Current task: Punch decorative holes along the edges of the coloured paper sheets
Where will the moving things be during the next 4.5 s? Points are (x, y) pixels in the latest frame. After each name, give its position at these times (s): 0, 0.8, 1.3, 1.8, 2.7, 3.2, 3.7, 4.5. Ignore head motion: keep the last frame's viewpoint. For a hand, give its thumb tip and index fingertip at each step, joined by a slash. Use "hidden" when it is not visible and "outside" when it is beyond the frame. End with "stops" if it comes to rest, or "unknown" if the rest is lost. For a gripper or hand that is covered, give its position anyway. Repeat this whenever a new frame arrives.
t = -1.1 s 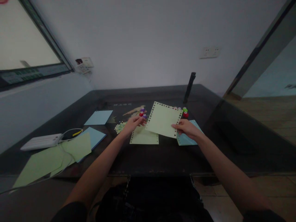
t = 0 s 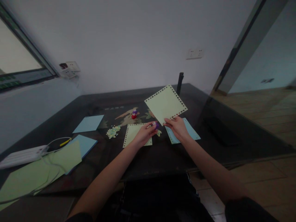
green paper sheet with punched edges: (166, 105) (165, 106) (161, 107) (162, 107) (162, 107) (163, 107) (166, 118) (165, 117)
right hand: (165, 119)/(167, 117) (164, 120)/(166, 119) (162, 121)/(163, 120) (161, 122)/(162, 123) (160, 123)/(161, 125) stops

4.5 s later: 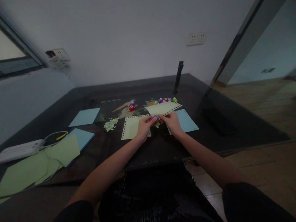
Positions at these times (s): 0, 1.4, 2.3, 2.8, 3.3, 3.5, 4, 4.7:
green paper sheet with punched edges: (163, 109) (168, 107) (171, 106) (182, 98) (193, 90) (192, 93) (180, 97) (171, 102)
purple craft punch: (155, 118) (151, 117) (156, 123) (153, 117) (155, 107) hidden hidden hidden
left hand: (158, 118)/(157, 118) (155, 118)/(154, 113) (155, 127)/(159, 120) (155, 117)/(156, 115) (158, 108)/(157, 109) (157, 105)/(157, 107) (155, 104)/(156, 103) (159, 104)/(158, 108)
right hand: (158, 115)/(160, 118) (162, 111)/(164, 112) (164, 109)/(165, 111) (175, 101)/(175, 102) (187, 103)/(188, 102) (189, 103)/(188, 101) (187, 104)/(183, 102) (180, 111)/(177, 110)

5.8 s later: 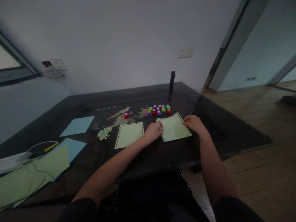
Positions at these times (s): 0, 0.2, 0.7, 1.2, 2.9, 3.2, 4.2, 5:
green paper sheet with punched edges: (130, 134) (130, 134) (130, 134) (130, 134) (128, 132) (129, 123) (103, 104) (112, 107)
left hand: (162, 131)/(163, 129) (162, 131)/(163, 130) (161, 131)/(162, 131) (140, 123)/(141, 123) (123, 124)/(121, 123) (120, 119)/(123, 118) (111, 113)/(111, 112) (117, 116)/(118, 116)
right hand: (183, 124)/(184, 123) (182, 124)/(183, 124) (182, 124)/(183, 123) (175, 118)/(175, 118) (138, 125)/(138, 121) (139, 122)/(139, 120) (132, 116)/(134, 120) (126, 117)/(129, 115)

